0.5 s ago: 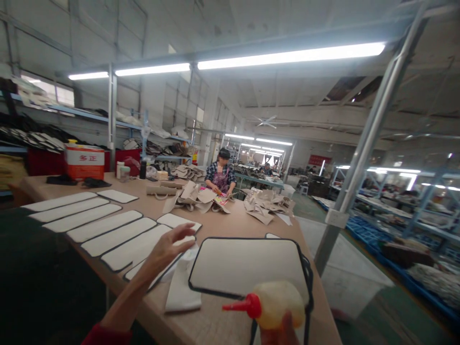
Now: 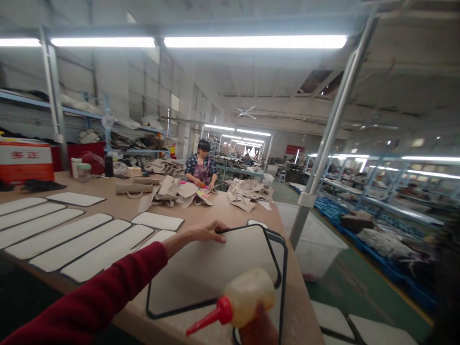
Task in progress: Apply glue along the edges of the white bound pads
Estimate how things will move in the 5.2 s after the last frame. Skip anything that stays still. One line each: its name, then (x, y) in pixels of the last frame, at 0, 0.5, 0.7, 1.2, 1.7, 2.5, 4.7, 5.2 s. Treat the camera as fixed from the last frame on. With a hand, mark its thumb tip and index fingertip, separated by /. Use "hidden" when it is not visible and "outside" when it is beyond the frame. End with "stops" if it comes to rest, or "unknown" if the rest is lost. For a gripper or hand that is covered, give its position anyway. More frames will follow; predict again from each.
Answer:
glue bottle with red nozzle: (246, 297) (301, 281) (322, 275) (320, 278) (324, 287) (323, 291) hidden hidden
white pad with dark binding: (212, 270) (187, 278) (181, 284) (178, 286) (182, 292) (195, 290) (207, 276) (207, 268)
left hand: (226, 243)/(231, 236) (203, 248)/(212, 249) (198, 252)/(209, 254) (196, 253)/(208, 254) (198, 254)/(210, 251) (203, 257)/(213, 254) (213, 234)/(214, 236) (211, 231)/(211, 234)

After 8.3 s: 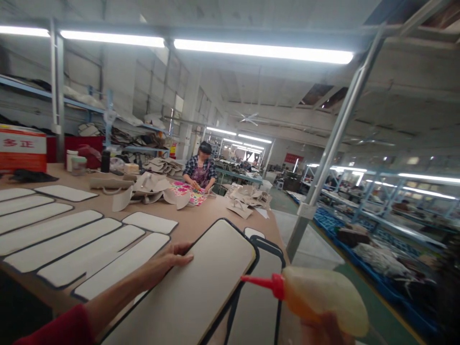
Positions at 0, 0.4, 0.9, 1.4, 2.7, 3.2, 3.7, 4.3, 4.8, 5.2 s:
glue bottle with red nozzle: (321, 298) (330, 279) (321, 278) (291, 285) hidden hidden hidden (269, 304) (301, 273) (299, 271)
white pad with dark binding: (190, 289) (192, 287) (197, 283) (202, 277) (202, 286) (201, 284) (193, 288) (187, 289) (186, 292) (189, 288)
left hand: (196, 260)/(207, 248) (194, 261)/(205, 247) (193, 259)/(204, 246) (203, 249)/(207, 242) (213, 251)/(208, 244) (209, 249)/(205, 243) (203, 246)/(198, 242) (200, 250)/(195, 243) (193, 259)/(194, 250) (194, 260)/(198, 251)
right hand: (323, 305)/(331, 283) (332, 278)/(338, 265) (327, 276)/(335, 261) (298, 289)/(303, 270) unknown

